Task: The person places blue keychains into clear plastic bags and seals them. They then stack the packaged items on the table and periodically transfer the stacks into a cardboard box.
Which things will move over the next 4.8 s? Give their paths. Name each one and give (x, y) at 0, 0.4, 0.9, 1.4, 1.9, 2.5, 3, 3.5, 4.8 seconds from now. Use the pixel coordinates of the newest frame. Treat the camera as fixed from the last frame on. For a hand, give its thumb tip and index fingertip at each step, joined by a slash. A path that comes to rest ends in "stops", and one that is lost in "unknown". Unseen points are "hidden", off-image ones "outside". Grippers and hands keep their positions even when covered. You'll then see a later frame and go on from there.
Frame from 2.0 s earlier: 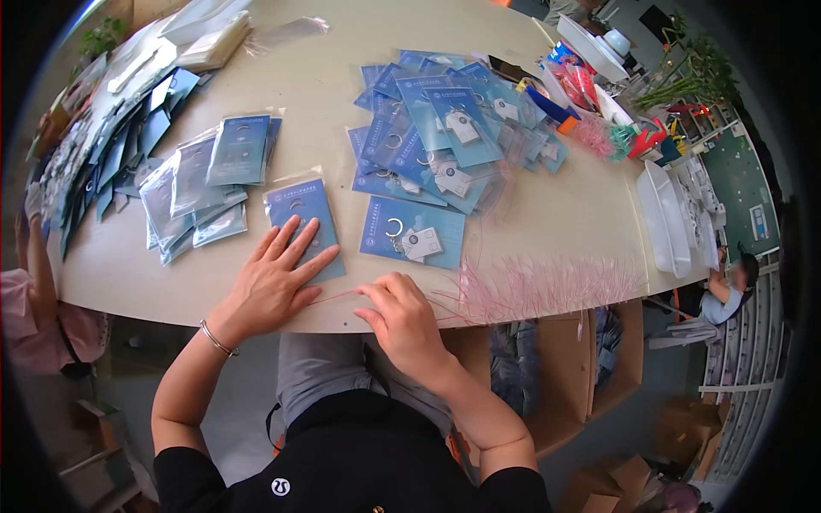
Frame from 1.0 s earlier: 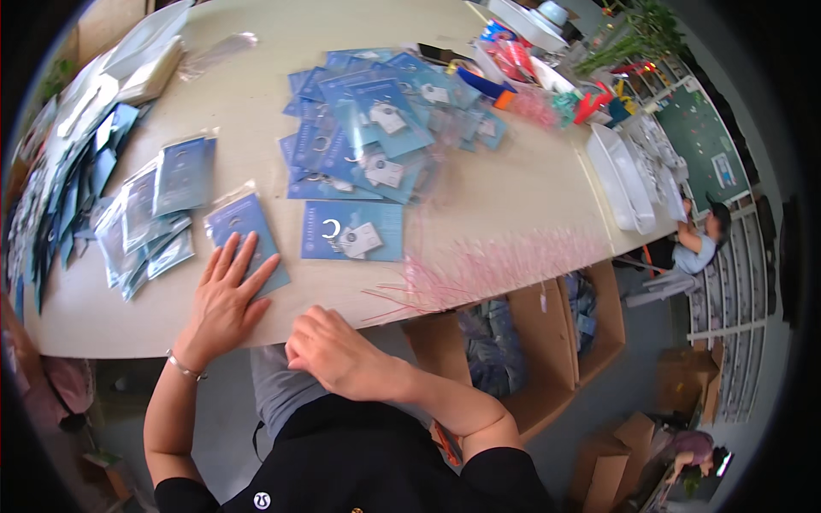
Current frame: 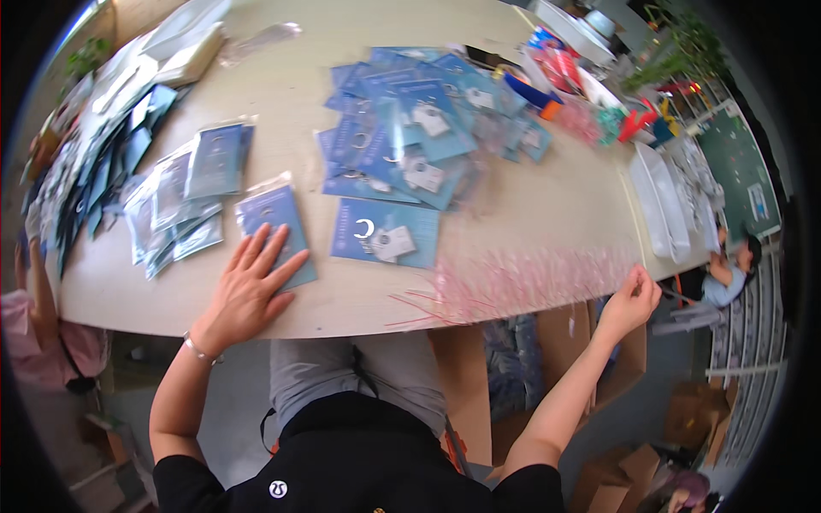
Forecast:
blue keychain card in clear bag: (276, 233) (278, 247) (300, 269) (303, 277) (302, 277) (302, 276) (295, 272) (205, 171) hidden
blue keychain card in clear bag: (385, 232) (385, 232) (385, 232) (385, 232) (385, 232) (385, 232) (387, 231) (304, 298) (305, 243)
left hand: (287, 294)/(304, 250) (297, 305)/(309, 261) (292, 356)/(285, 330) (283, 344)/(273, 334) (283, 335)/(268, 330) (281, 329)/(264, 330) (312, 348)/(331, 323) (225, 218)/(235, 184) (327, 297)/(337, 243)
right hand: (631, 271)/(635, 267) (336, 376)/(322, 337) (342, 340)/(328, 316) (337, 340)/(340, 334) (337, 326)/(349, 318) (337, 324)/(352, 319) (359, 287)/(374, 254) (303, 339)/(298, 308) (342, 375)/(346, 367)

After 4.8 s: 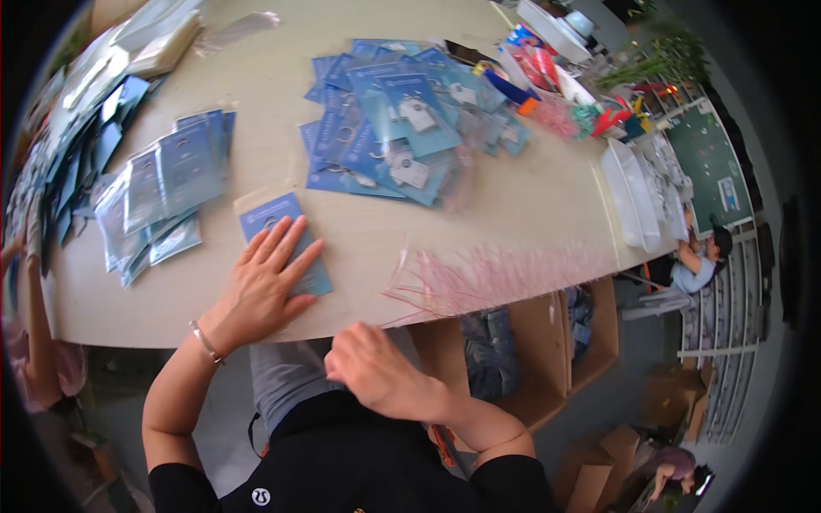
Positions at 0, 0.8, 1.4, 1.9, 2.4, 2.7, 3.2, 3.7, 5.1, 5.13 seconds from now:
blue keychain card in clear bag: (285, 242) (281, 253) (296, 276) (296, 279) (295, 279) (297, 279) (301, 267) (173, 170) hidden hidden
stack of sealed blue keychain packets: (164, 192) (164, 192) (164, 192) (164, 192) (164, 192) (164, 192) (164, 192) (154, 196) (213, 304) (238, 303)
left hand: (310, 297)/(318, 241) (299, 312)/(311, 250) (299, 366)/(291, 318) (293, 352)/(276, 341) (287, 341)/(273, 336) (286, 338)/(274, 335) (320, 347)/(344, 312) (185, 224)/(203, 194) (202, 350)/(180, 312) (226, 357)/(196, 313)
right hand: (333, 376)/(336, 368) (621, 264)/(621, 260) (354, 336)/(345, 323) (345, 326)/(353, 322) (344, 320)/(357, 321) (345, 321)/(358, 320) (355, 320)/(358, 314) (204, 125)/(234, 112) (261, 364)/(303, 244) (299, 376)/(337, 255)

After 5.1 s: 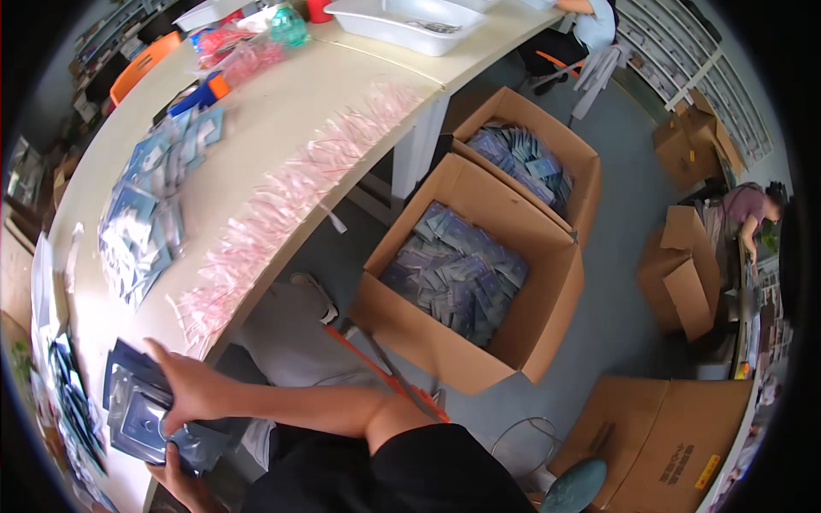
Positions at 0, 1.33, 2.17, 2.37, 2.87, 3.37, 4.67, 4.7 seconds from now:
stack of sealed blue keychain packets: (159, 410) (434, 294) hidden hidden hidden hidden hidden hidden
pile of unsealed blue keychain packets: (149, 205) (149, 205) (149, 205) (149, 205) (149, 205) (149, 205) (169, 205) (155, 211)
left hand: (169, 447)/(153, 432) (338, 323)/(336, 304) (296, 346)/(297, 343) (299, 351)/(300, 348) (261, 370)/(256, 364) (244, 419)/(242, 416) (175, 294)/(140, 264) (180, 291)/(145, 260)
right hand: (178, 435)/(152, 346) (436, 303)/(450, 300) (404, 295)/(424, 280) (385, 294)/(408, 284) (414, 280)/(421, 268) (359, 340)/(360, 331) (150, 175)/(156, 147) (149, 183)/(156, 155)

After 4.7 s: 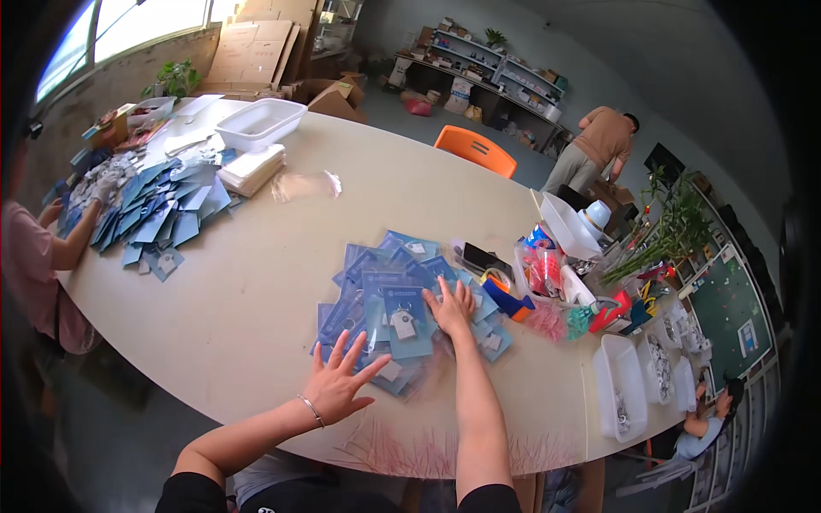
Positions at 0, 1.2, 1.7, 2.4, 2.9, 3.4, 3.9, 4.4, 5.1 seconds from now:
pile of unsealed blue keychain packets: (403, 312) (366, 314) (360, 307) (369, 299) (352, 286) (363, 302) stops
blue keychain card in clear bag: hidden hidden hidden (345, 201) (345, 201) (360, 205) (383, 243) (387, 248) (387, 248)
blue keychain card in clear bag: hidden hidden hidden hidden hidden hidden (343, 322) (285, 384) (284, 382)
left hand: (372, 403)/(380, 357) (373, 404)/(390, 360) (374, 393)/(391, 359) (324, 377)/(334, 357) (342, 337)/(340, 300) (343, 350)/(356, 321) (305, 326)/(340, 314) (252, 373)/(285, 368) (299, 424)/(304, 384)
right hand: (423, 292)/(442, 275) (384, 264)/(390, 266) (391, 288)/(378, 270) (373, 336)/(344, 312) (336, 338)/(334, 310) (363, 227)/(373, 208) (383, 264)/(397, 243) (329, 415)/(327, 379) (324, 432)/(326, 425)

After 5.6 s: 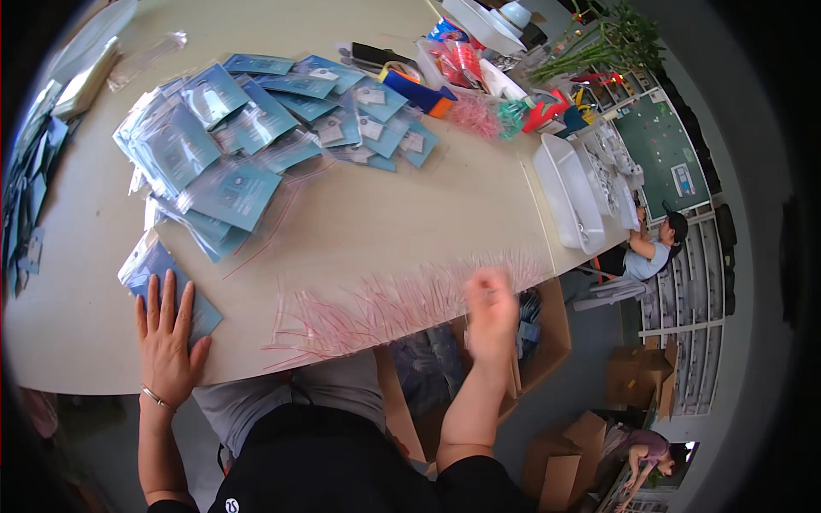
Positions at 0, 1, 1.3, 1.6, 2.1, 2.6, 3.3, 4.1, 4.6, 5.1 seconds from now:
blue keychain card in clear bag: (169, 287) (213, 312) (219, 320) (220, 318) (222, 312) (218, 307) (118, 277) stops
blue keychain card in clear bag: (236, 194) (236, 194) (236, 194) (236, 194) (236, 194) (236, 194) (199, 295) (187, 293) (190, 291) (195, 304)
left hand: (198, 340)/(185, 282) (245, 379)/(242, 317) (230, 401)/(216, 380) (224, 385)/(209, 381) (216, 374)/(204, 375) (258, 391)/(258, 353) (221, 359)/(211, 304) (237, 360)/(230, 307) (226, 360)/(221, 304) (236, 377)/(233, 324)
right hand: (464, 291)/(468, 293) (278, 369)/(253, 354) (278, 372)/(263, 359) (273, 365)/(275, 356) (267, 357)/(276, 351) (269, 356)/(277, 350) (240, 377)/(231, 364) (268, 369)/(271, 363) (466, 315)/(471, 316) (369, 348)/(358, 329)

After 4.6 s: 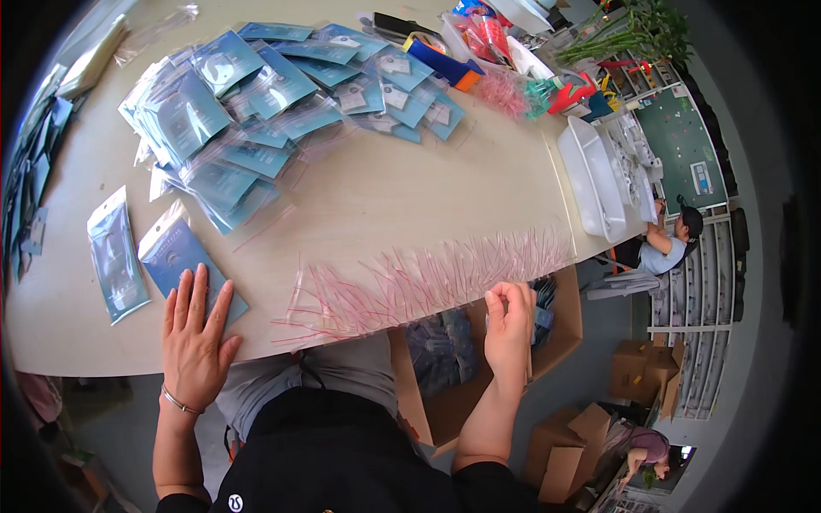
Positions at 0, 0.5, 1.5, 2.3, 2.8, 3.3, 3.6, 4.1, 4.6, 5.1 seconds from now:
blue keychain card in clear bag: (191, 268) (199, 282) (213, 292) (211, 290) (114, 280) (105, 240) stops
blue keychain card in clear bag: hidden hidden (230, 211) (230, 211) (230, 211) (229, 277) (184, 288) (184, 285) (181, 284) (189, 288)
blue keychain card in clear bag: (221, 183) (221, 183) (221, 183) (221, 183) (221, 183) (187, 236) (225, 235) (231, 227) stops
thin pink adhesive liner strip: hidden hidden hidden hidden hidden hidden (239, 344) (239, 349) (586, 259) hidden
left hand: (231, 340)/(225, 281) (241, 358)/(237, 302) (224, 363)/(206, 354) (249, 364)/(250, 332) (160, 349)/(162, 330) (236, 319)/(230, 260) (217, 353)/(214, 310) (224, 349)/(229, 303) (209, 349)/(217, 302) (221, 359)/(231, 311)
right hand: (484, 293)/(489, 294) (382, 326)/(370, 306) (275, 334)/(281, 329) (277, 331)/(284, 326) (263, 289)/(251, 257) (256, 367)/(236, 340) (275, 326)/(271, 305) (260, 343)/(257, 336) (575, 261)/(571, 262) (567, 257)/(573, 252)

